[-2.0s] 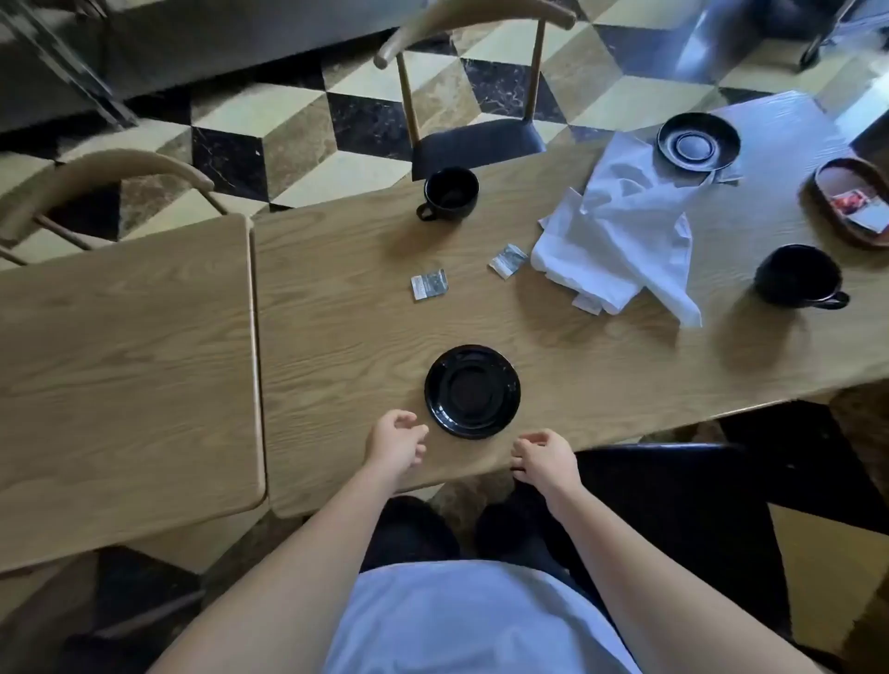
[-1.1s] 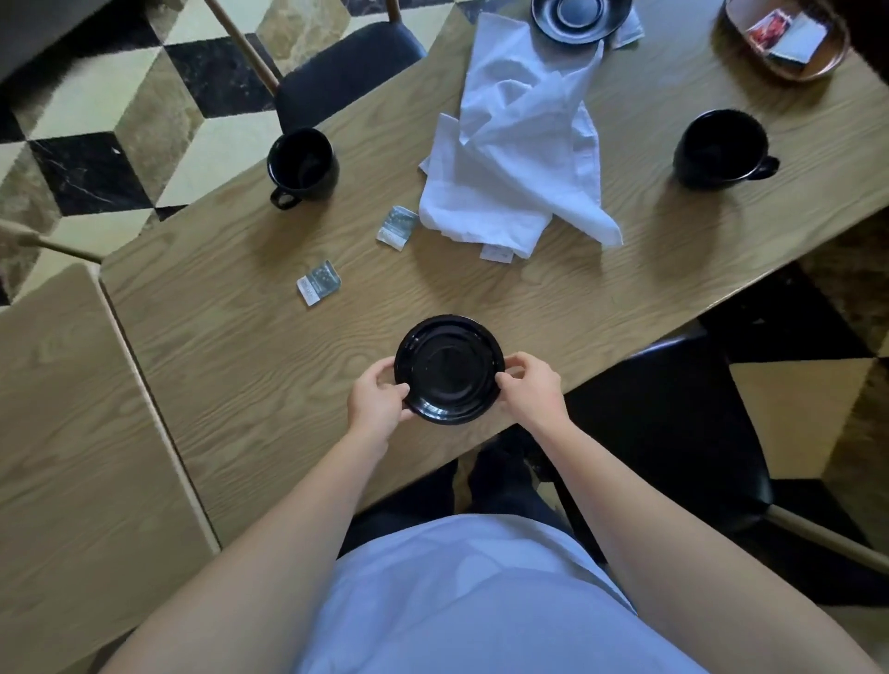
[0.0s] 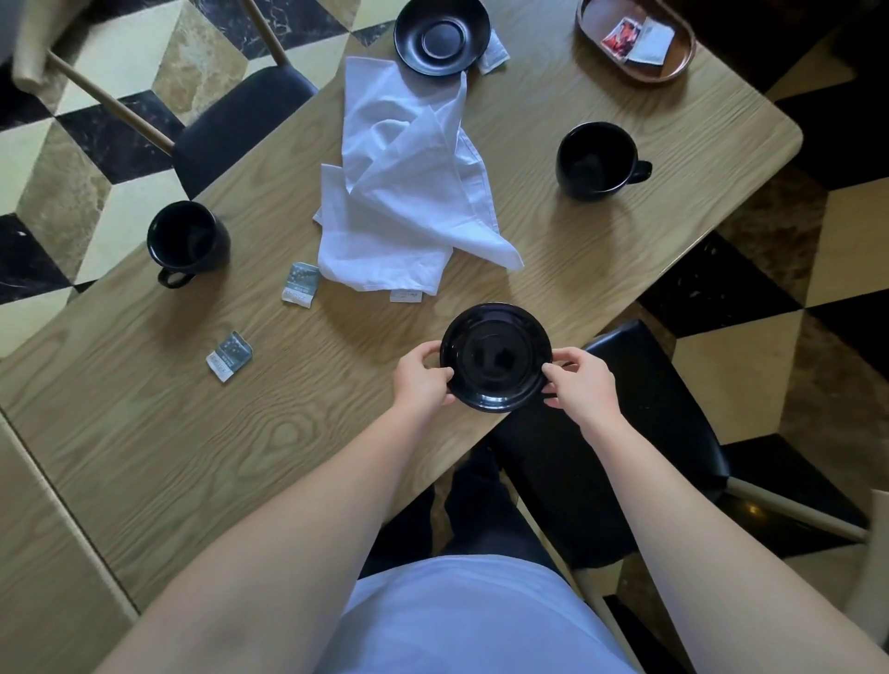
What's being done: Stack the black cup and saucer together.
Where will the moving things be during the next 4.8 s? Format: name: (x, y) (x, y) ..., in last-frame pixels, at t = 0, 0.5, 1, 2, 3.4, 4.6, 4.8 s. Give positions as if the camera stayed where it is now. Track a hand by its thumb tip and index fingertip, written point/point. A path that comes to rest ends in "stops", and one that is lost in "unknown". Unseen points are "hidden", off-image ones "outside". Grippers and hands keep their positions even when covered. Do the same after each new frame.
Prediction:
matte black saucer: (442, 33) (442, 33) (442, 33) (442, 33) (300, 135) (296, 144) (296, 144)
white cloth napkin: (417, 167) (417, 167) (417, 167) (434, 195) (433, 180) stops
left hand: (445, 377)/(444, 345) (447, 374)/(447, 354) (349, 173)/(352, 160) (424, 138)/(435, 138) (266, 172)/(268, 177) (554, 217)/(544, 215) (573, 155)/(535, 154)
right hand: (546, 365)/(545, 355) (544, 371)/(543, 362) (461, 151)/(458, 155) (477, 59)/(483, 66) (341, 123)/(347, 130) (594, 201)/(599, 220) (615, 161)/(634, 180)

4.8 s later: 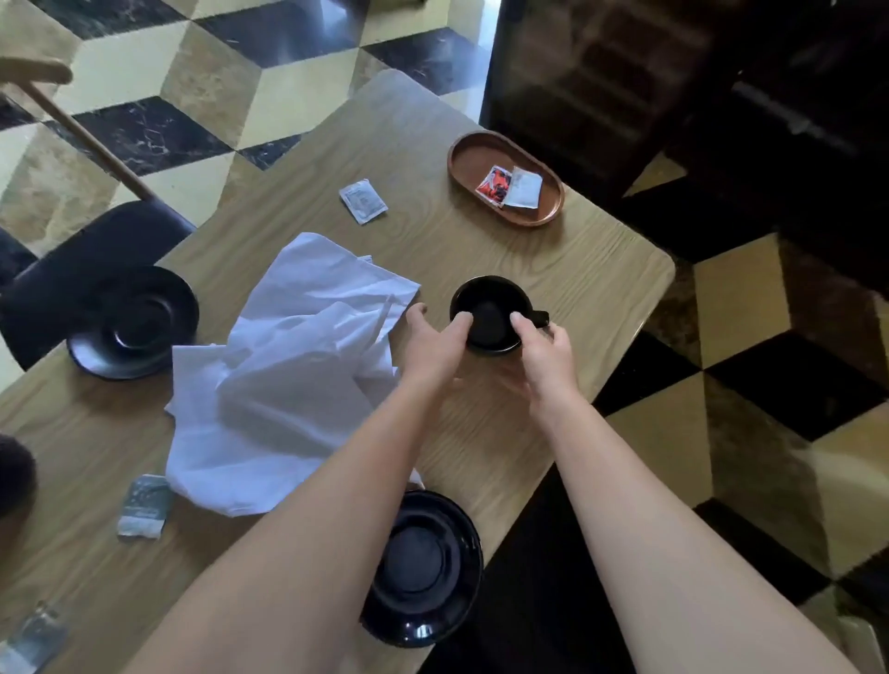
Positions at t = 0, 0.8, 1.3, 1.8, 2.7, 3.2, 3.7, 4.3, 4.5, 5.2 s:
black cup: (490, 314) (418, 560) (405, 588) (415, 579) stops
black cup: (13, 472) (13, 472) (13, 472) (13, 472) (13, 472) (13, 472) outside (108, 310) (123, 300) (119, 307)
left hand: (467, 315)/(427, 306) (387, 587)/(397, 548) (384, 635)/(386, 584) (401, 626)/(397, 582) (30, 641)/(32, 622) outside outside (68, 344)/(77, 364) (86, 329)/(94, 347) (88, 334)/(100, 352)
right hand: (511, 315)/(534, 322) (459, 543)/(464, 504) (447, 566)/(446, 545) (450, 562)/(449, 556) (233, 539)/(229, 528) (15, 479)/(25, 460) (34, 446)/(14, 450) (150, 317)/(134, 319) (161, 304)/(152, 302) (151, 308)/(140, 303)

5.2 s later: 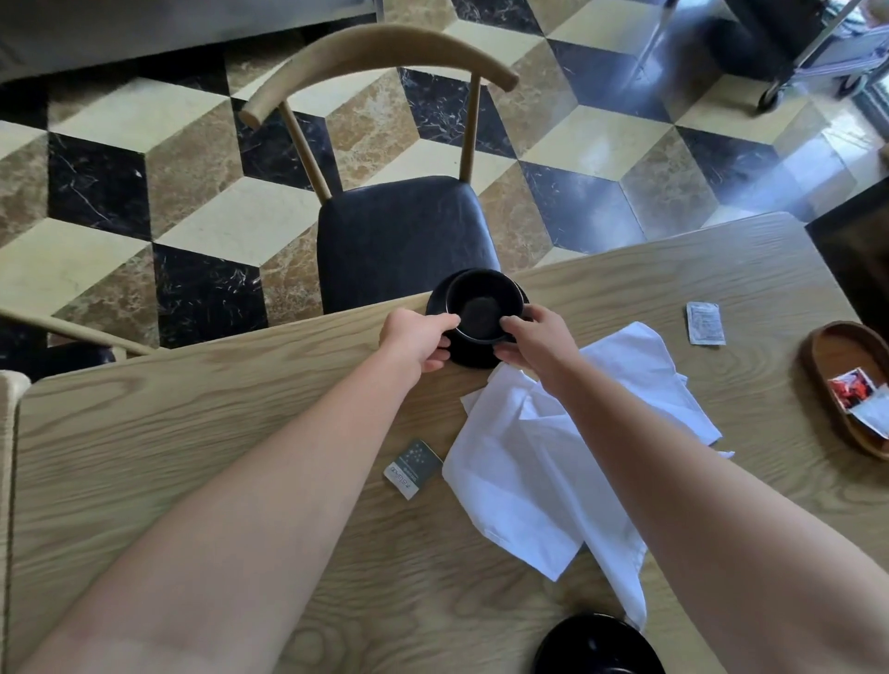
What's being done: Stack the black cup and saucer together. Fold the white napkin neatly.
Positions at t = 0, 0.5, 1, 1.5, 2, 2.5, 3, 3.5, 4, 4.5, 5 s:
white cloth napkin: (597, 445) (597, 445) (609, 425) (612, 429) (617, 443) (607, 476) (624, 478) (567, 452) (581, 471) (630, 587) outside
left hand: (458, 318)/(446, 330) (479, 374)/(470, 367) (633, 445)/(624, 420) (659, 455)/(689, 459) (638, 417)/(632, 431) (515, 605)/(519, 586) (533, 587)/(559, 587) (435, 508)/(463, 493) (442, 529)/(453, 545) (72, 635)/(176, 637) unknown
right hand: (505, 322)/(502, 315) (549, 356)/(553, 345) (623, 509)/(653, 498) (613, 549)/(623, 538) (644, 560)/(643, 566) (687, 574)/(719, 598) (671, 611)/(686, 619) (707, 588)/(694, 589) (704, 623)/(676, 621) outside unknown

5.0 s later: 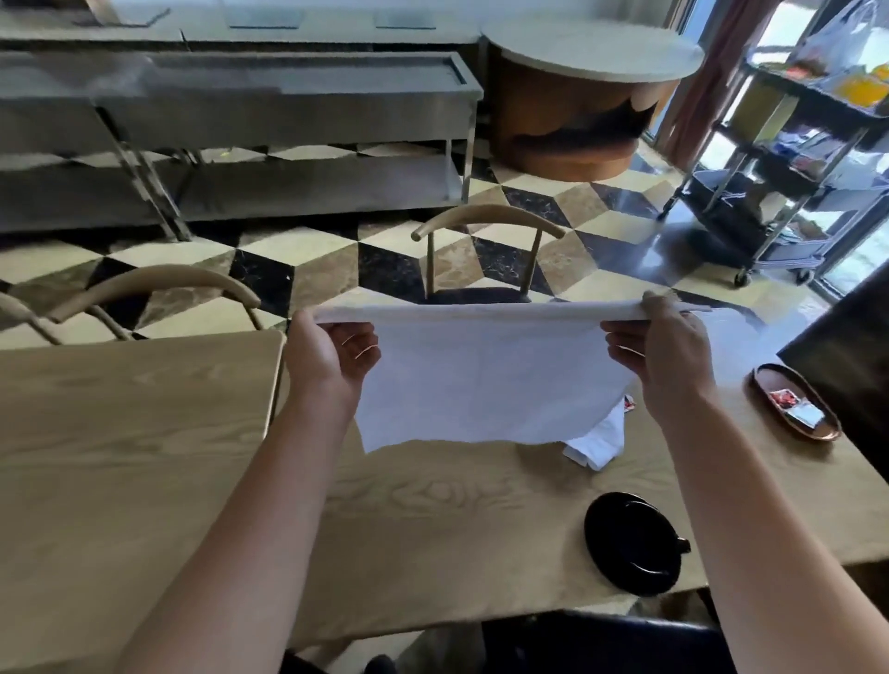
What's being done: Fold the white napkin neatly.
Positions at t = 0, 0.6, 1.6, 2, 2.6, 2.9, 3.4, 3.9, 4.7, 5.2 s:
white cloth napkin: (493, 372) (403, 442) (381, 303) (393, 430) (399, 471) (399, 473) (399, 473) (398, 452) (401, 406) (402, 410)
left hand: (324, 310)/(357, 312) (252, 413)/(259, 409) (257, 341)/(272, 335) (297, 513)/(300, 523) (293, 593)/(293, 605) (289, 594)/(284, 603) (293, 565)/(277, 574) (293, 514)/(292, 523) (301, 395)/(298, 399) (306, 384)/(301, 389)
right hand: (651, 295)/(632, 308) (503, 347)/(485, 357) (493, 317)/(482, 322) (492, 482)/(491, 485) (509, 565)/(505, 569) (508, 563)/(509, 574) (501, 542)/(504, 551) (513, 498)/(511, 497) (492, 372)/(490, 377) (488, 368)/(488, 374)

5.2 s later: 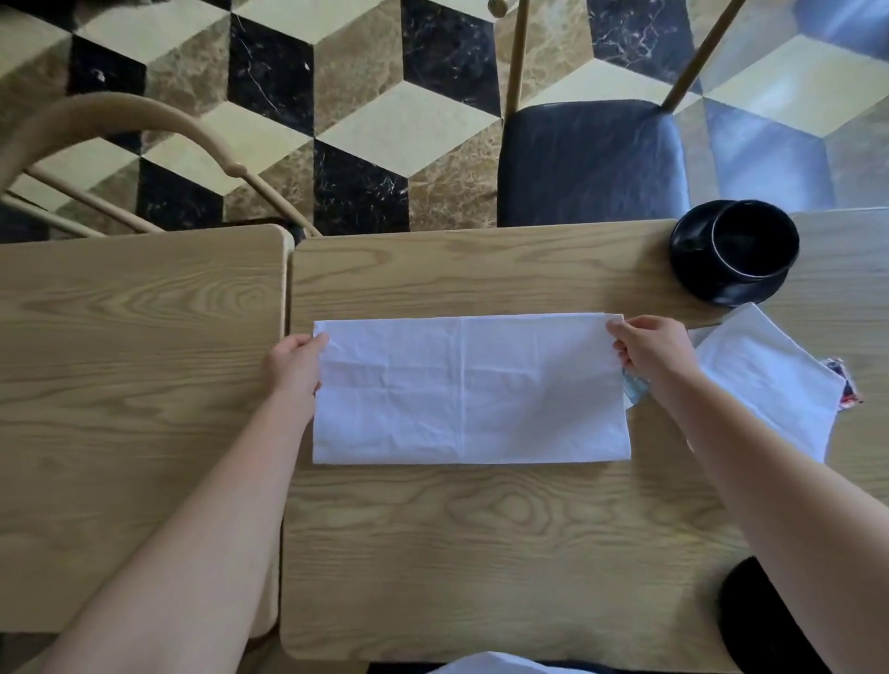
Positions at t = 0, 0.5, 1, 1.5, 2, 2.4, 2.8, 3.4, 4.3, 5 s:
white cloth napkin: (467, 389) (464, 386) (462, 385) (463, 388) (464, 389) (464, 389) (466, 393) (442, 465) outside (396, 344)
left hand: (327, 337)/(320, 343) (328, 339)/(323, 343) (420, 428)/(427, 402) (358, 441)/(369, 438) (371, 477)/(374, 469) (582, 459)/(589, 463) (595, 454)/(599, 452) (442, 532)/(453, 519) (199, 640)/(204, 643) (79, 159)/(105, 205)
right hand: (611, 324)/(609, 334) (604, 318)/(603, 327) (497, 399)/(495, 394) (569, 437)/(558, 434) (623, 397)/(624, 390) (566, 319)/(578, 297) (586, 323)/(587, 320) (571, 453)/(574, 435) outside (708, 93)/(703, 212)

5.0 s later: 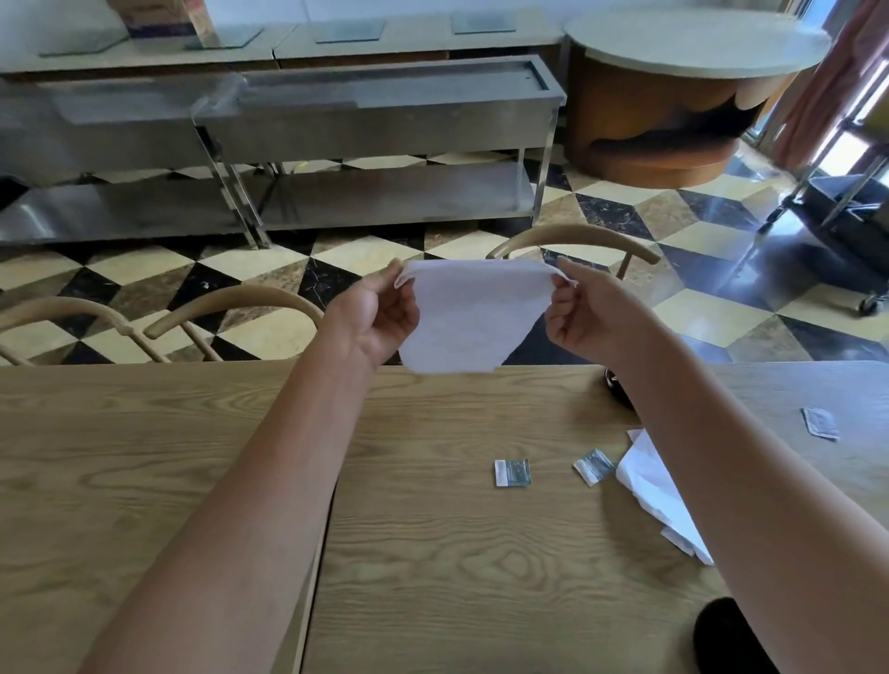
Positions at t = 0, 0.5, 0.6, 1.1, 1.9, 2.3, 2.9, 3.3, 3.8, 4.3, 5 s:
white cloth napkin: (475, 313) (463, 509) (467, 533) (466, 494) (463, 479) (463, 476) (463, 475) (461, 530) (463, 548) (467, 556) (464, 561)
left hand: (405, 262)/(410, 270) (416, 603)/(410, 606) (417, 658)/(411, 656) (408, 531)/(417, 528) (413, 440)/(409, 445) (415, 443)/(403, 454) (410, 525)/(408, 529) (405, 595)/(384, 583) (394, 582)/(405, 583) (406, 615)/(411, 610) (408, 582)/(394, 590)
right hand: (553, 260)/(554, 282) (541, 588)/(554, 610) (544, 645)/(551, 666) (549, 522)/(540, 524) (509, 430)/(514, 442) (513, 438)/(519, 444) (512, 517)/(521, 533) (522, 572)/(525, 584) (528, 568)/(521, 566) (549, 594)/(526, 579) (538, 591)/(534, 587)

